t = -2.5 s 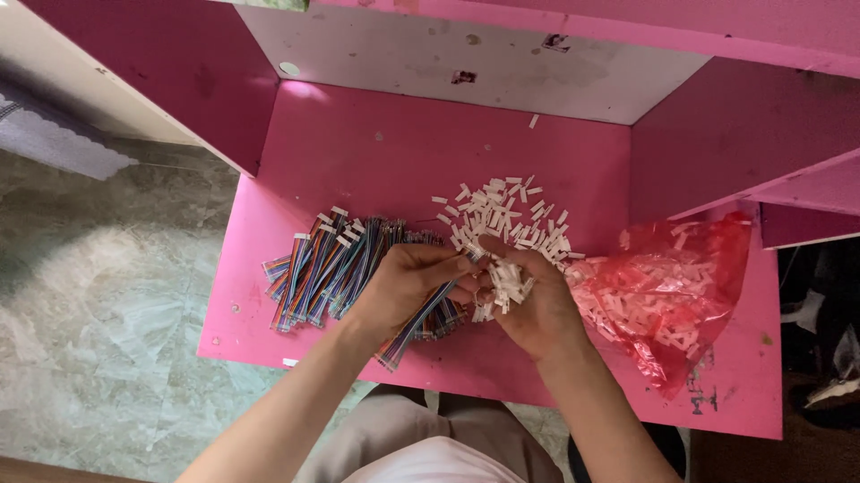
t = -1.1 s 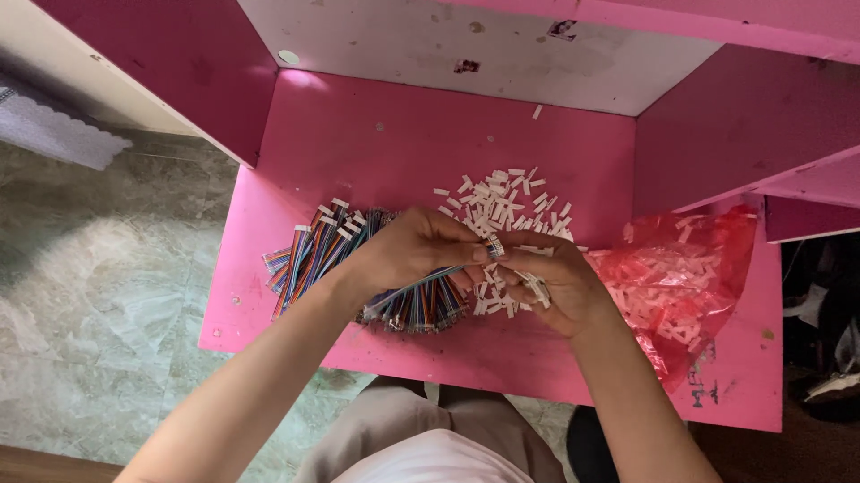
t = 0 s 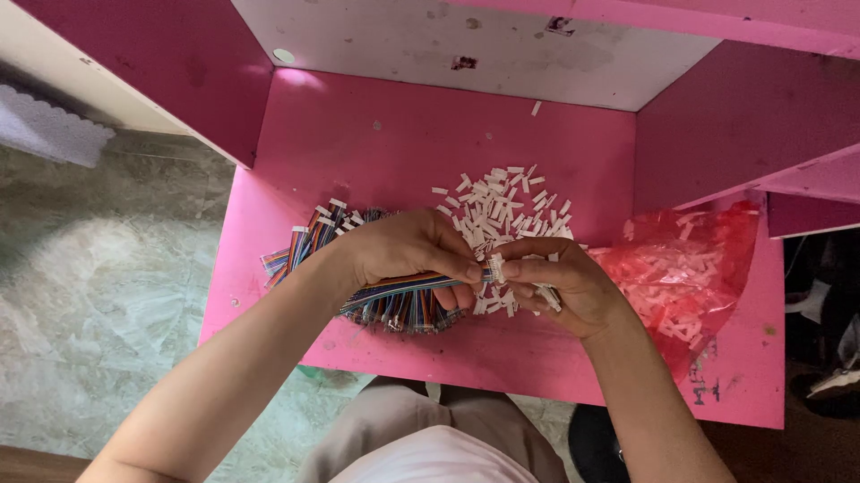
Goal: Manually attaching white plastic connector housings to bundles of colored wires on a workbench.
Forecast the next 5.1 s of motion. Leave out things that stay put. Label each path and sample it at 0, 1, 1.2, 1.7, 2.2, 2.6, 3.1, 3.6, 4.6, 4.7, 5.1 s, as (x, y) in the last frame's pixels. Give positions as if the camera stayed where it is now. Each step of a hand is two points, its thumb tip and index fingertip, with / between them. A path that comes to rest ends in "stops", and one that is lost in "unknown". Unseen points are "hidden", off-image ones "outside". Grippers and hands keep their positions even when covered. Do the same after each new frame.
multicolored wire bundle: (417, 283) (413, 283) (411, 286) (408, 298) (415, 290) (414, 298) (425, 285) (416, 262) (413, 264) (413, 262) (422, 267)
handful of white connector housings: (546, 294) (545, 295) (544, 298) (534, 311) (520, 302) (516, 285) (524, 310) (530, 306) (521, 307) (521, 308) (530, 310)
white connector housing: (497, 268) (491, 267) (489, 268) (483, 281) (484, 272) (480, 282) (485, 269) (493, 264) stops
left hand: (473, 282)/(480, 282) (471, 278)/(476, 281) (474, 281)/(476, 283) (468, 290)/(479, 295) (471, 277)/(478, 287) (466, 288)/(472, 297) (463, 276)/(460, 291) (468, 275)/(470, 268) (472, 272)/(471, 275) (471, 276)/(468, 279) (480, 280)/(481, 267)
right hand: (511, 273)/(498, 252) (503, 274)/(493, 259) (501, 272)/(494, 259) (488, 287)/(484, 277) (489, 279)/(489, 268) (483, 292)/(482, 278) (489, 275)/(489, 264) (503, 270)/(500, 262) stops

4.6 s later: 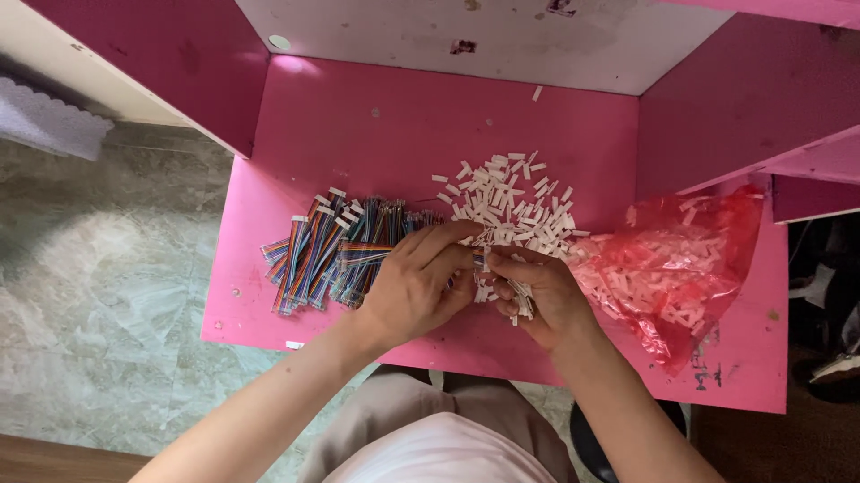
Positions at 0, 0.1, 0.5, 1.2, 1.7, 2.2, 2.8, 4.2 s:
multicolored wire bundle: (407, 255) (407, 253) (417, 258) (367, 255) (301, 246) stops
multicolored wire bundle: hidden hidden hidden hidden (433, 254) (453, 246) (445, 269) (431, 316)
handful of white connector housings: (520, 298) (520, 299) (530, 301) (507, 291) (530, 288) (501, 317) (505, 325) (513, 302)
white connector housing: (486, 259) (486, 258) (491, 259) (425, 240) (340, 214) stops
left hand: (469, 263)/(468, 266) (468, 267)/(465, 269) (477, 270)/(478, 257) (418, 243)/(424, 255) (432, 311)/(435, 303) (448, 284)/(443, 263) (435, 200)/(450, 204) (477, 290)/(482, 287)
right hand: (496, 261)/(491, 253) (495, 262)/(490, 254) (499, 263)/(496, 253) (474, 258)/(470, 255) (513, 246)/(502, 248) (476, 275)/(472, 291) (459, 337)/(466, 351) (494, 266)/(473, 252)

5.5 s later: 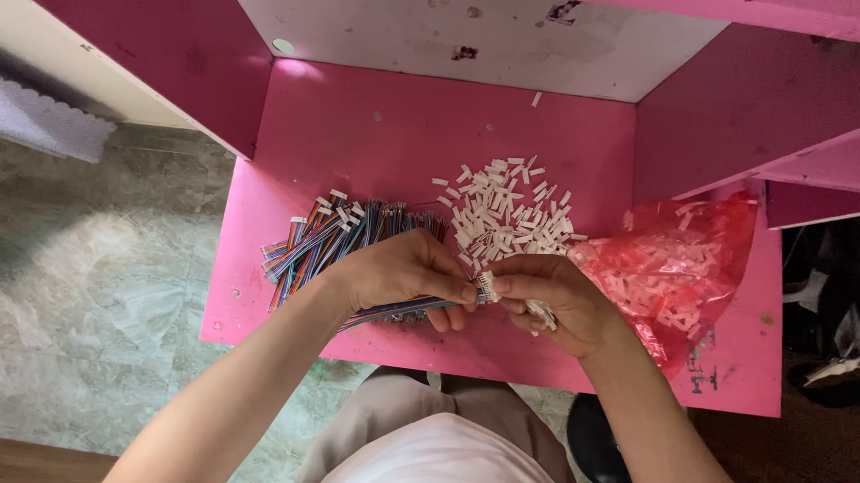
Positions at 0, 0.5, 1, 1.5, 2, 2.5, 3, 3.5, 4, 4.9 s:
multicolored wire bundle: (410, 307) (411, 308) (408, 308) (408, 308) (408, 307) (412, 307) (413, 308) (413, 312) (426, 291) (425, 298)
handful of white connector housings: (540, 314) (542, 317) (542, 319) (544, 319) (543, 321) (533, 315) (532, 317) (535, 316) (524, 318) (514, 330)
left hand: (471, 301)/(476, 305) (471, 300)/(475, 306) (469, 303)/(471, 309) (471, 307)/(471, 311) (470, 302)/(473, 306) (471, 301)/(471, 304) (470, 291)/(473, 305) (477, 287)/(481, 305) (469, 285)/(461, 297) (463, 296)/(452, 317)
right hand: (503, 288)/(488, 274) (505, 293)/(488, 276) (506, 291)/(490, 276) (505, 295)/(491, 278) (500, 294)/(488, 279) (493, 294)/(488, 282) (495, 291)/(493, 280) (497, 288)/(494, 276) (488, 285)/(486, 273) (481, 290)/(479, 279)

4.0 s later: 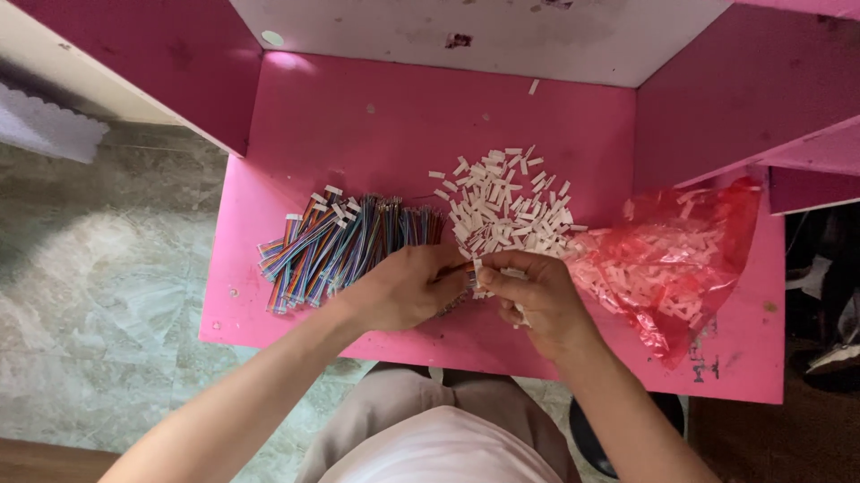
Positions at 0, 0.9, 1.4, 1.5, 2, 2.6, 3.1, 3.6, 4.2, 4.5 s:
multicolored wire bundle: (419, 287) (419, 294) (294, 252) stops
multicolored wire bundle: hidden hidden hidden (429, 257) (444, 258) (478, 238) (458, 261) (455, 325) (430, 317) (430, 319)
handful of white connector housings: (520, 313) (510, 325) (526, 296) (519, 302) (495, 322) (516, 335) hidden hidden (515, 295) (517, 299)
left hand: (463, 280)/(456, 293) (457, 291)/(447, 313) (414, 283)/(406, 257) (438, 313)/(416, 277) (437, 272)/(432, 288) (451, 270)/(474, 287) (477, 255)/(469, 276) (492, 281)/(480, 302) (474, 263)/(470, 281) (480, 286)/(485, 286)
right hand: (483, 280)/(481, 268) (477, 285)/(474, 274) (514, 249)/(502, 263) (507, 254)/(494, 266) (471, 284)/(474, 307) (484, 300)/(487, 319) (471, 324)/(478, 334) (502, 252)/(504, 273) (496, 240)/(494, 270) (500, 266)/(474, 256)

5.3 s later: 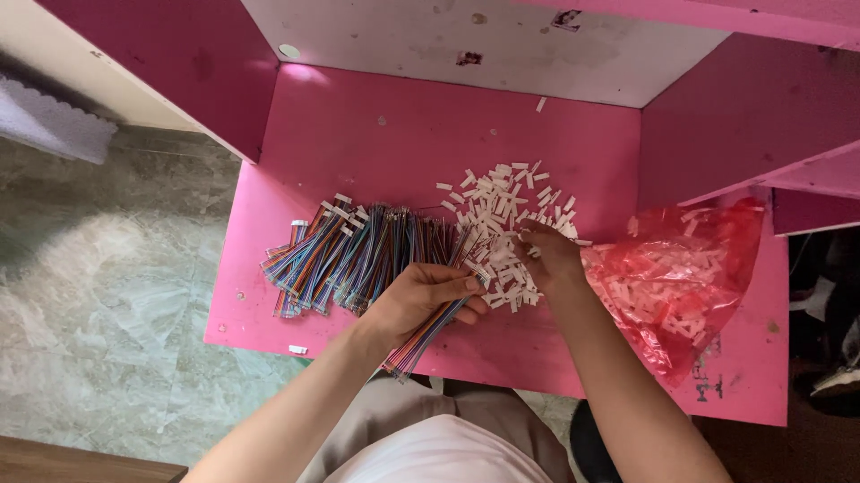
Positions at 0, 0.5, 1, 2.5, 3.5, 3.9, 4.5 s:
multicolored wire bundle: (430, 329) (441, 310) (430, 311) (419, 305) (418, 320) (419, 320) (428, 306)
handful of white connector housings: (531, 251) (523, 299) (543, 308) (551, 308) (529, 293) (527, 295) (521, 300)
white connector housing: hidden (506, 272) (516, 287) (503, 294) (494, 297) stops
left hand: (474, 285)/(480, 287) (496, 282)/(502, 282) (492, 302)/(498, 304) (481, 302)/(485, 307) (482, 310)/(481, 315) (481, 314)/(482, 319) (474, 307)/(478, 321)
right hand: (523, 234)/(527, 223) (509, 280)/(492, 254) (528, 285)/(515, 270) (512, 300)/(505, 280) (501, 305)/(498, 290) (500, 303)/(497, 292) (489, 309)/(488, 296)

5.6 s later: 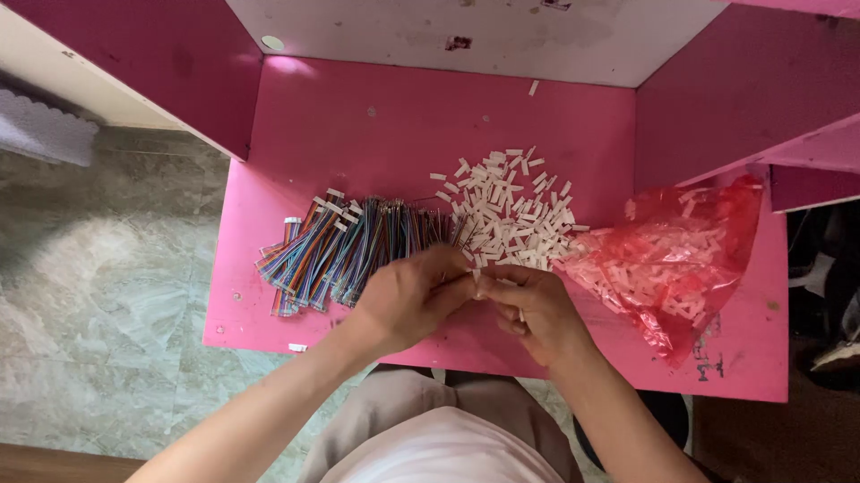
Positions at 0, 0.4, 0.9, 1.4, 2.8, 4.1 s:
multicolored wire bundle: (419, 288) (398, 299) (290, 244) stops
multicolored wire bundle: hidden (451, 248) (452, 255) (442, 249) (467, 265) (463, 335)
handful of white connector housings: (520, 314) (514, 315) (502, 316) (490, 316) hidden (537, 297)
white connector housing: (477, 279) (470, 284) (330, 218) stops
left hand: (471, 290)/(462, 286) (462, 297)/(453, 302) (433, 276)/(418, 278) (449, 286)/(435, 297) (450, 219)/(471, 214) (496, 296)/(494, 304)
right hand: (482, 284)/(478, 274) (481, 287)/(476, 278) (452, 291)/(458, 296) (462, 289)/(459, 294) (494, 340)/(489, 345) (511, 240)/(525, 288)

